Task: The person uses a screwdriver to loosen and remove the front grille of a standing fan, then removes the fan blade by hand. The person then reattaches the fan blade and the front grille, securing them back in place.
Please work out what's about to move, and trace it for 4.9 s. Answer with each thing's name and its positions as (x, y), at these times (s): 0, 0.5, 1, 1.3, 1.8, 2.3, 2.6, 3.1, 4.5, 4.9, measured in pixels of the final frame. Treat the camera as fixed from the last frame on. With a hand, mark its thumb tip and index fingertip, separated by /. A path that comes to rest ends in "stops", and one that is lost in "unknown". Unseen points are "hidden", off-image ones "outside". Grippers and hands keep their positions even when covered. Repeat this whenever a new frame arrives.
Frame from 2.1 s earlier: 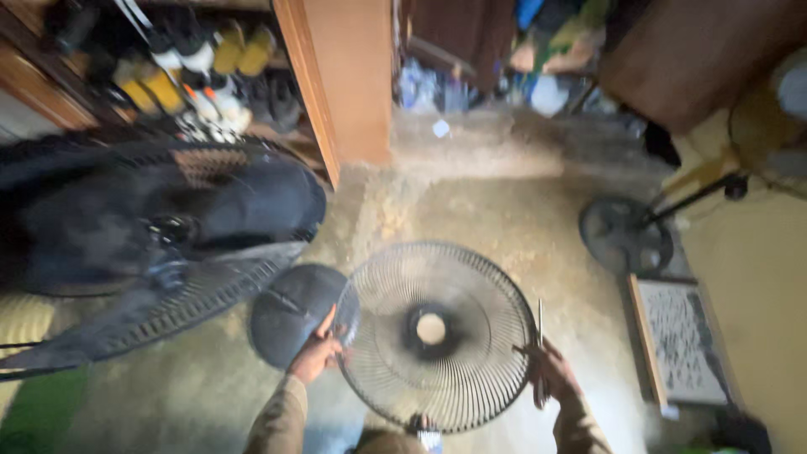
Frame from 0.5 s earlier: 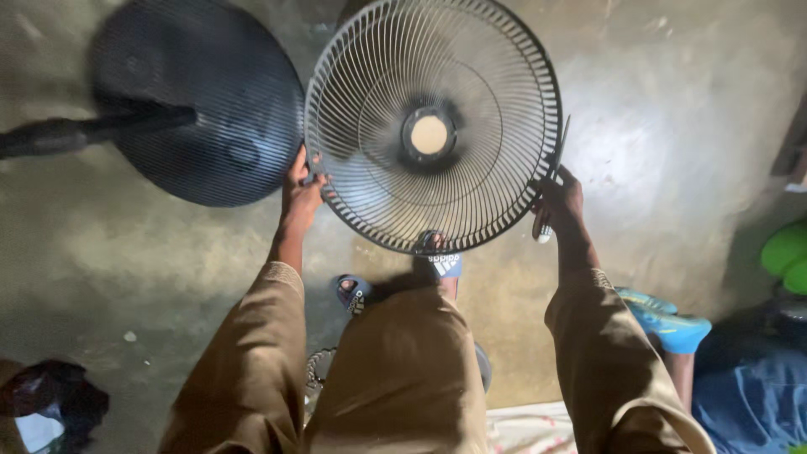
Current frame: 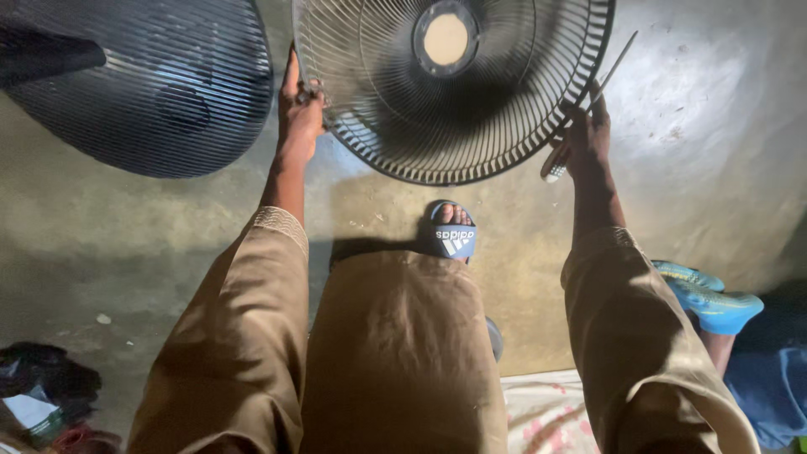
round wire front fan grille: (448, 44) (442, 175) stops
screwdriver with red and white handle: (589, 107) (517, 243) (487, 441) outside outside hidden hidden hidden outside hidden
left hand: (324, 99)/(292, 49) (356, 235)/(320, 214) outside outside outside unknown
right hand: (572, 110)/(589, 76) (517, 209)/(503, 212) (468, 449)/(466, 449) outside outside unknown

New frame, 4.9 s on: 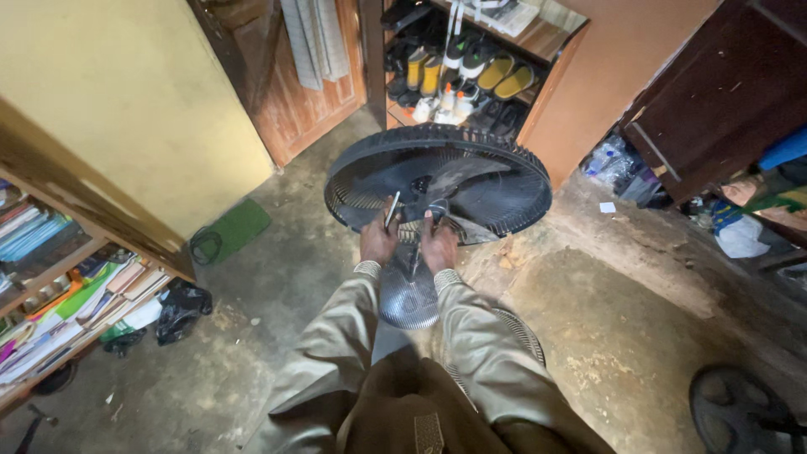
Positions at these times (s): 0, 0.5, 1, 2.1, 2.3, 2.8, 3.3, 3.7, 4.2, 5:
screwdriver with red and white handle: (387, 222) (397, 218) (395, 231) (394, 231) (392, 237) (396, 235) (400, 234) (403, 230) stops
left hand: (397, 215)/(389, 206) (404, 213)/(402, 209) (405, 218)/(408, 215) (399, 225)/(402, 210) (402, 225)/(404, 211) (415, 215)/(408, 208) (421, 213)/(413, 211) (421, 208)/(415, 215) (420, 206)/(416, 211) (415, 204)/(412, 206)
right hand: (428, 213)/(438, 220) (435, 215)/(435, 222) (446, 218)/(417, 222) (432, 222)/(433, 227) (428, 219)/(435, 222) (431, 217)/(431, 221) (436, 218)/(430, 220) (433, 217)/(432, 219) (433, 218)/(435, 218) (439, 221)/(431, 227)

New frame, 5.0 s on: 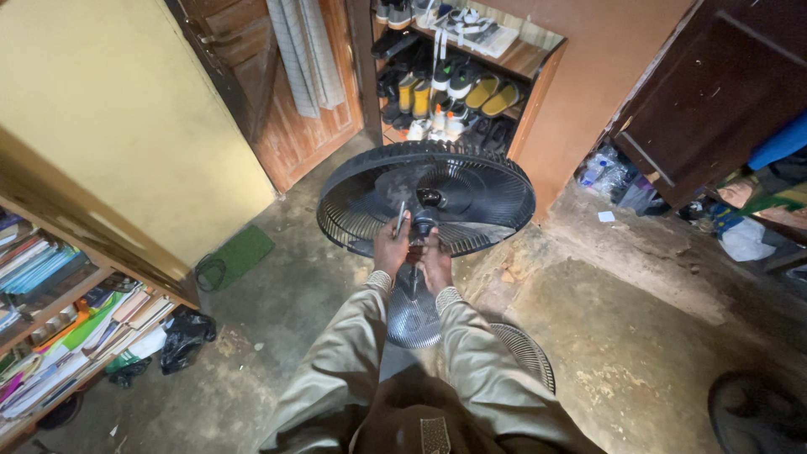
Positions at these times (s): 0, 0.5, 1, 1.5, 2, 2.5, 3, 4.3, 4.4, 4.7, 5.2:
screwdriver with red and white handle: (397, 237) (397, 238) (398, 237) (397, 238) (395, 245) (410, 283) (469, 337) (488, 382) (488, 386) (488, 394) (496, 374)
small black blade cap nut: (425, 228) (426, 229) (425, 228) (425, 235) (430, 258) (477, 284) (541, 351) (547, 391) (542, 385) (537, 385) (539, 375)
dark grey fan blade: (426, 218) (426, 219) (425, 219) (425, 220) (422, 222) (421, 238) stops
left hand: (408, 214)/(406, 216) (409, 216)/(407, 216) (408, 215)/(407, 217) (409, 216)/(408, 218) (407, 224)/(408, 227) (424, 264)/(422, 251) (488, 319)/(488, 310) (500, 373)/(499, 377) (497, 375)/(499, 382) (498, 378)/(496, 389) (497, 371)/(494, 380)
right hand: (433, 230)/(426, 237) (433, 228)/(420, 234) (435, 229)/(424, 238) (434, 232)/(421, 237) (435, 257)/(438, 254) (475, 287)/(481, 283) (533, 354)/(539, 351) (523, 397)/(526, 397) (522, 393)/(521, 392) (522, 396)/(518, 392) (502, 375)/(507, 371)

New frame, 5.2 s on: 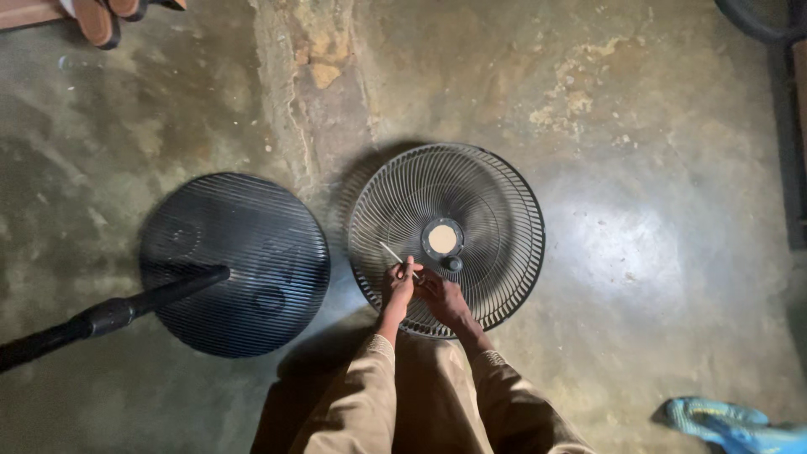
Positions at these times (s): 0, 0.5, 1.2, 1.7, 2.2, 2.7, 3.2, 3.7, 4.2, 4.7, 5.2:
screwdriver with red and white handle: (411, 271) (443, 284) hidden hidden hidden hidden hidden hidden hidden hidden hidden
left hand: (411, 258)/(417, 267) (386, 308)/(385, 302) outside unknown
right hand: (415, 290)/(416, 269) (435, 286)/(438, 269) outside unknown

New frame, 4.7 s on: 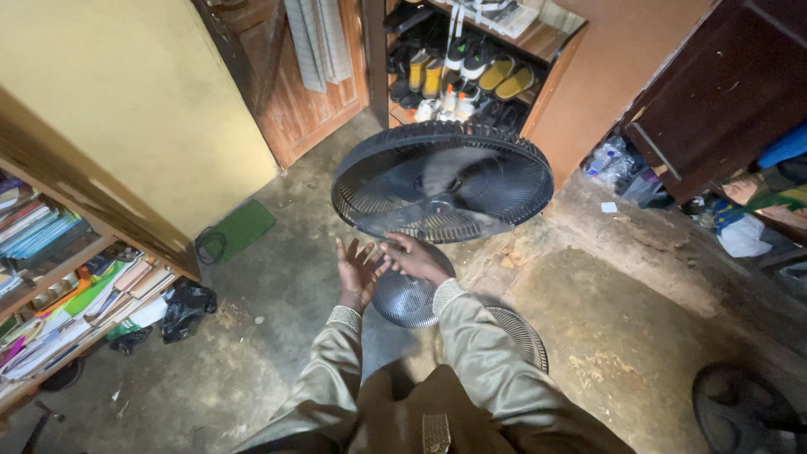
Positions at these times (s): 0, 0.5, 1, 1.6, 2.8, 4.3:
left hand: (336, 241)/(356, 239) (344, 237)/(364, 229) (340, 235)/(357, 227) (327, 237)/(347, 225) (336, 231)/(358, 220) (326, 234)/(348, 223)
right hand: (385, 249)/(386, 236) (461, 242)/(465, 228) (494, 222)/(500, 214) (411, 196)/(438, 169) (515, 225)/(503, 220) (424, 238)/(414, 235)

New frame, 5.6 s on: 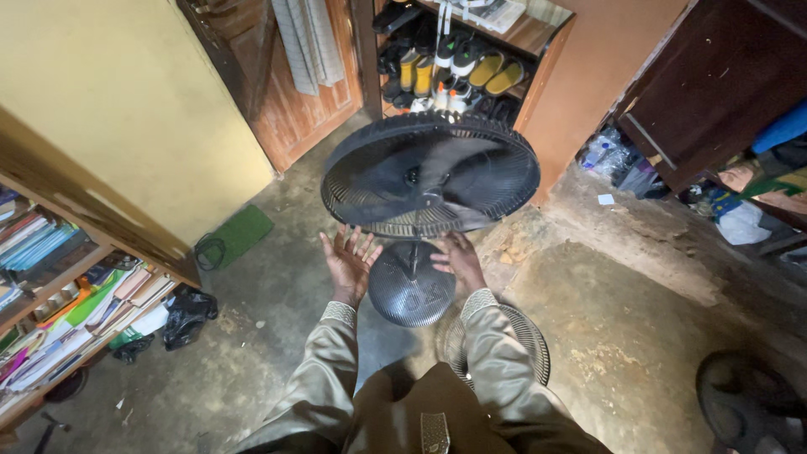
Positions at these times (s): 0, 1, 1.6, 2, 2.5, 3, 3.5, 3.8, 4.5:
right hand: (446, 234)/(447, 230) (491, 218)/(491, 214) (493, 217)/(493, 213) (517, 214)/(504, 211) (488, 192)/(477, 173) (426, 218)/(401, 224) (483, 223)/(461, 222) (485, 222)/(468, 223) (509, 213)/(495, 212)

